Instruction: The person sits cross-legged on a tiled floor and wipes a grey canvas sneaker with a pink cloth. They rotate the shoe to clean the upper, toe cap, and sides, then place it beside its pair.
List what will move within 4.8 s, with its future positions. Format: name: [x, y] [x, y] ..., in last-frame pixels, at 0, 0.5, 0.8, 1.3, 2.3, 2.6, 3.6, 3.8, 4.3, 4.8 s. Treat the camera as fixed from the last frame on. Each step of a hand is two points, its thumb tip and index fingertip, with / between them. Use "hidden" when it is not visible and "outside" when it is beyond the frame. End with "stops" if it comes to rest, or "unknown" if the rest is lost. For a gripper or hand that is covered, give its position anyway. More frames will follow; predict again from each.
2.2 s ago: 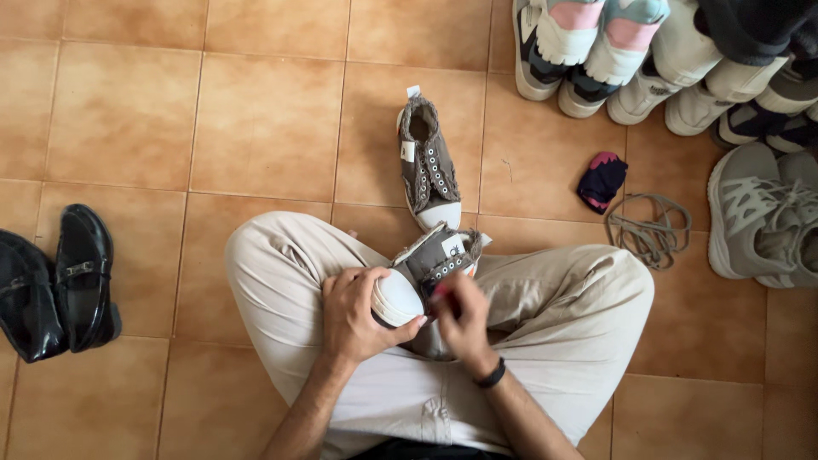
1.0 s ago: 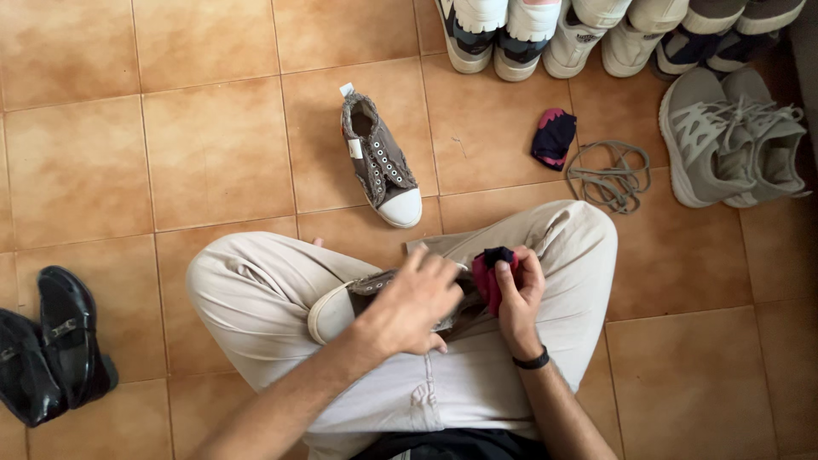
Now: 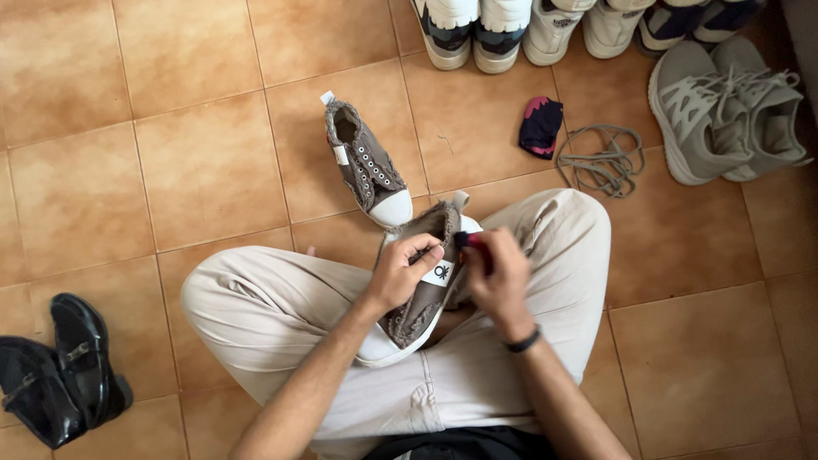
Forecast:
grey canvas sneaker with white toe cap: [417, 284] [415, 291] [413, 293] [415, 293] [409, 299] [420, 313] [420, 303] [428, 301] [388, 291] [399, 305]
dark pink and navy cloth: [473, 247] [460, 240] [425, 300] [446, 287] [470, 229] [500, 248] [489, 286] [514, 295] [407, 330] [413, 320]
left hand: [441, 251]/[440, 252] [437, 251]/[444, 257] [432, 249]/[441, 252] [430, 249]/[439, 254] [427, 275]/[430, 274] [432, 306]/[437, 294] [465, 334]/[465, 283] [457, 342]/[458, 304] [369, 287]/[380, 310] [381, 290]/[381, 322]
right hand: [473, 247]/[477, 244] [466, 245]/[459, 239] [436, 304]/[425, 298] [452, 300]/[438, 294] [476, 227]/[475, 224] [505, 231]/[498, 232] [498, 279]/[494, 280] [513, 277]/[519, 278] [411, 320]/[411, 318] [414, 319]/[414, 318]

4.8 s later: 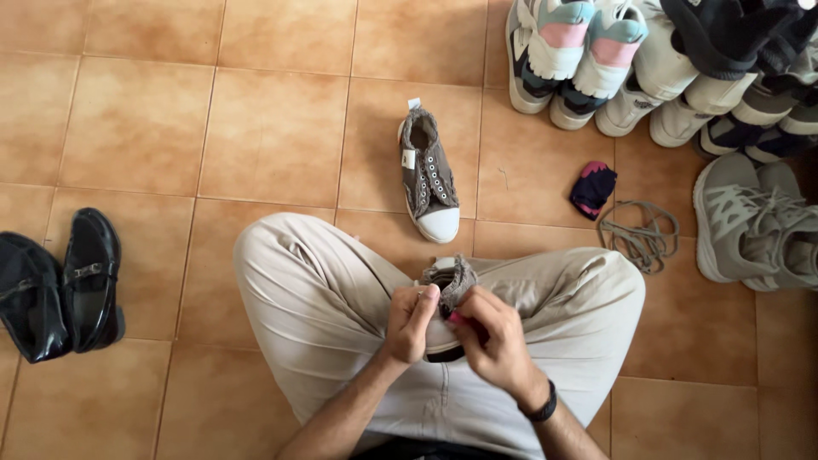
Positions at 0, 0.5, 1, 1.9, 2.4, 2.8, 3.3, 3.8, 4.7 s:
grey canvas sneaker with white toe cap: [444, 304] [451, 306] [458, 311] [456, 328] [483, 246] [484, 161] [487, 161] [488, 163] [495, 165]
dark pink and navy cloth: [461, 321] [471, 330] [446, 340] [470, 327] [610, 216] [595, 219] [588, 218] [584, 216] [543, 192]
navy and bright pink cloth: [593, 189] [593, 189] [593, 189] [593, 189] [593, 189] [593, 189] [593, 189] [593, 189] [600, 168]
left hand: [432, 285]/[419, 316] [423, 293]/[419, 311] [414, 311]/[415, 326] [411, 327]/[406, 334] [494, 290]/[471, 292] [503, 231]/[501, 218] [490, 222]/[508, 203] [480, 224]/[493, 214] [496, 203]/[486, 189]
right hand: [462, 321]/[465, 319] [458, 336]/[469, 336] [466, 336]/[470, 333] [478, 321]/[483, 319] [617, 200]/[625, 208] [604, 195]/[610, 207] [592, 194]/[596, 205] [588, 195]/[594, 205] [584, 189]/[604, 167]

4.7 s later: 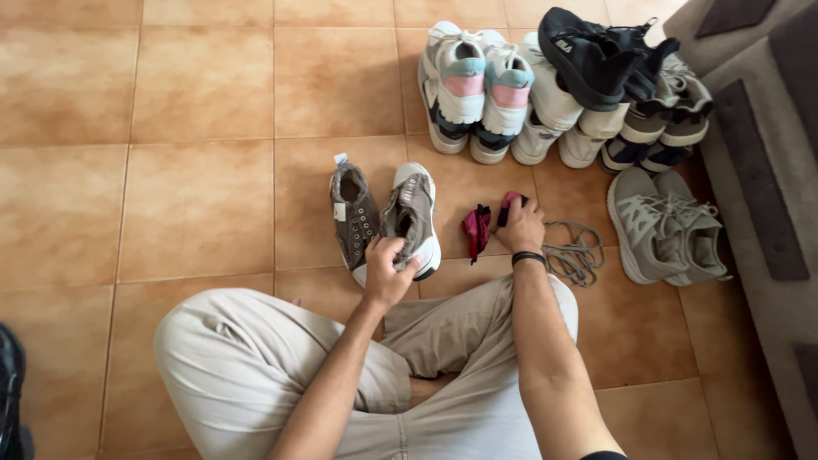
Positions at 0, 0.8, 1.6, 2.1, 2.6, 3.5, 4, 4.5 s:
grey canvas sneaker with white toe cap: [413, 221] [346, 316] [334, 320] [331, 315] [335, 319] [357, 344] [376, 364] [417, 357]
navy and bright pink cloth: [511, 208] [342, 362] [361, 311] [355, 298] [384, 279] [384, 274] [431, 284] [498, 305]
left hand: [420, 257]/[409, 245] [323, 313]/[328, 325] [315, 310]/[318, 320] [305, 306]/[309, 313] [311, 312]/[315, 323] [343, 360]/[334, 341] [315, 385]/[325, 375] [424, 405]/[368, 319]
right hand: [502, 228]/[515, 207] [342, 380]/[349, 366] [356, 311]/[361, 310] [355, 303]/[359, 303] [384, 279]/[391, 280] [395, 267]/[386, 270] [446, 271]/[438, 283] [511, 301]/[501, 308]

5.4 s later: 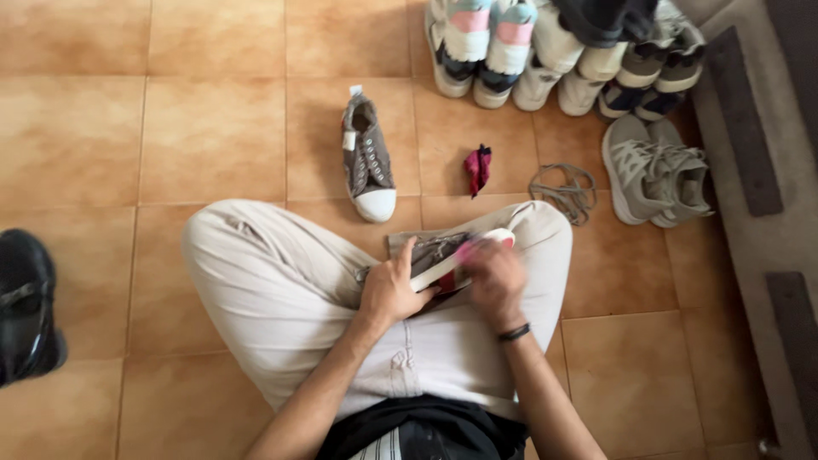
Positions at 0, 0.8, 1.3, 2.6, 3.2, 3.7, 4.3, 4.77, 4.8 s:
grey canvas sneaker with white toe cap: [435, 264] [453, 257] [445, 194] [361, 192] [353, 194] [358, 204] [364, 223] [385, 250] [391, 258]
navy and bright pink cloth: [469, 253] [532, 224] [484, 160] [340, 208] [383, 192] [397, 204] [398, 217] [427, 191] [427, 190]
left hand: [437, 290]/[411, 232] [447, 287]/[430, 232] [459, 229]/[422, 162] [334, 209]/[332, 193] [335, 220]/[328, 199] [339, 220]/[326, 200] [349, 233]/[344, 216] [378, 304]/[363, 257] [382, 296]/[362, 246]
right hand: [476, 260]/[468, 259] [545, 219]/[535, 224] [487, 160]/[479, 163] [351, 219]/[342, 209] [391, 205]/[381, 191] [397, 203]/[393, 194] [406, 208]/[401, 212] [427, 189]/[420, 195] [427, 189]/[421, 195]

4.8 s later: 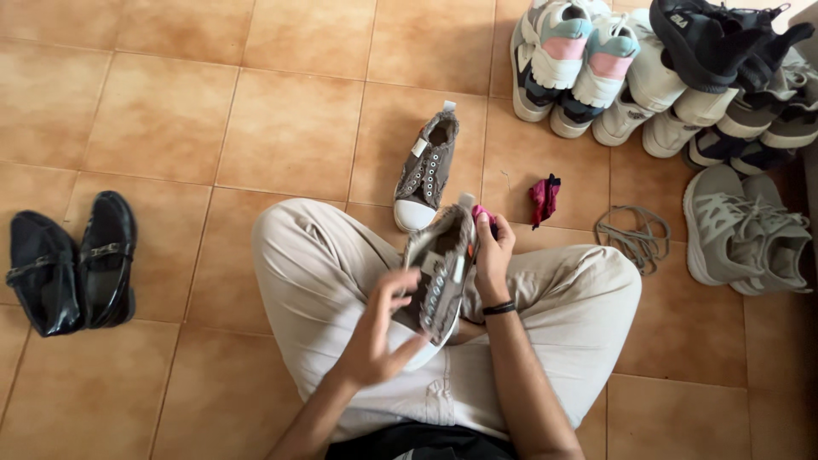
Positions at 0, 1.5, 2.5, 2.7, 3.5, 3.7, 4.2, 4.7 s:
grey canvas sneaker with white toe cap: [435, 281] [451, 309] [442, 286] [446, 289] [451, 292] [455, 291] [446, 254] [438, 262]
navy and bright pink cloth: [483, 217] [466, 247] [443, 281] [460, 283] [456, 319] [444, 322] [521, 266] [498, 281]
left hand: [425, 334]/[413, 279] [448, 301]/[455, 271] [440, 300]/[454, 247] [441, 302]/[449, 249] [472, 253]/[467, 257] [477, 261]/[472, 269] [440, 263]/[446, 246] [437, 280]/[443, 275]
right hand: [484, 216]/[475, 221] [481, 258]/[468, 247] [460, 292]/[448, 283] [467, 283]/[454, 278] [464, 332]/[455, 315] [454, 335]/[446, 318] [514, 267]/[520, 258] [496, 279]/[500, 275]

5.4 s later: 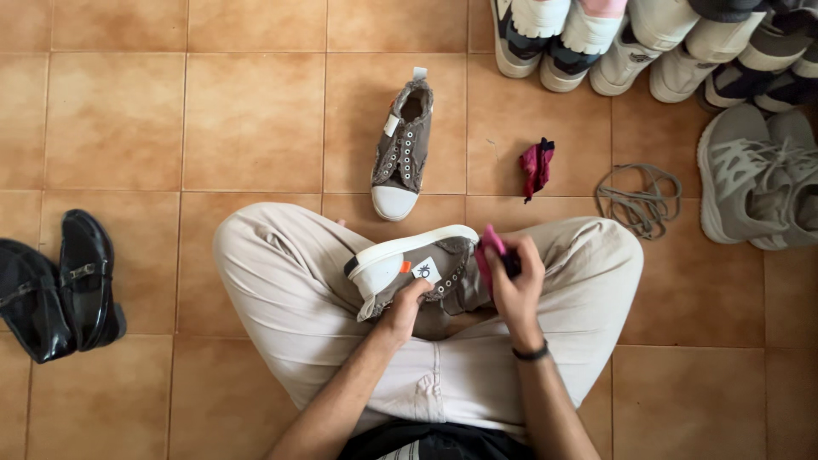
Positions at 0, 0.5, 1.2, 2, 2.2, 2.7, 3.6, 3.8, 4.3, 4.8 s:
grey canvas sneaker with white toe cap: [419, 270] [419, 270] [420, 260] [448, 257] [463, 258] [475, 265] [499, 249] [497, 258] [506, 270] [523, 269]
navy and bright pink cloth: [495, 256] [461, 241] [437, 266] [518, 258] [489, 259] [458, 277] [569, 283] [586, 248] [571, 243] [561, 253]
left hand: [433, 281]/[440, 278] [438, 292]/[438, 267] [438, 286]/[439, 260] [458, 272]/[469, 264] [452, 267]/[483, 265] [477, 304]/[487, 295] [473, 209]/[521, 226] [495, 225]/[539, 243] [503, 241]/[556, 264] [490, 241]/[550, 255]
right hand: [488, 249]/[493, 242] [471, 246]/[457, 233] [455, 281]/[444, 271] [529, 256]/[522, 253] [499, 268]/[491, 259] [484, 286]/[471, 279] [578, 275]/[582, 278] [599, 248]/[599, 247] [582, 250]/[576, 243] [574, 259]/[563, 259]

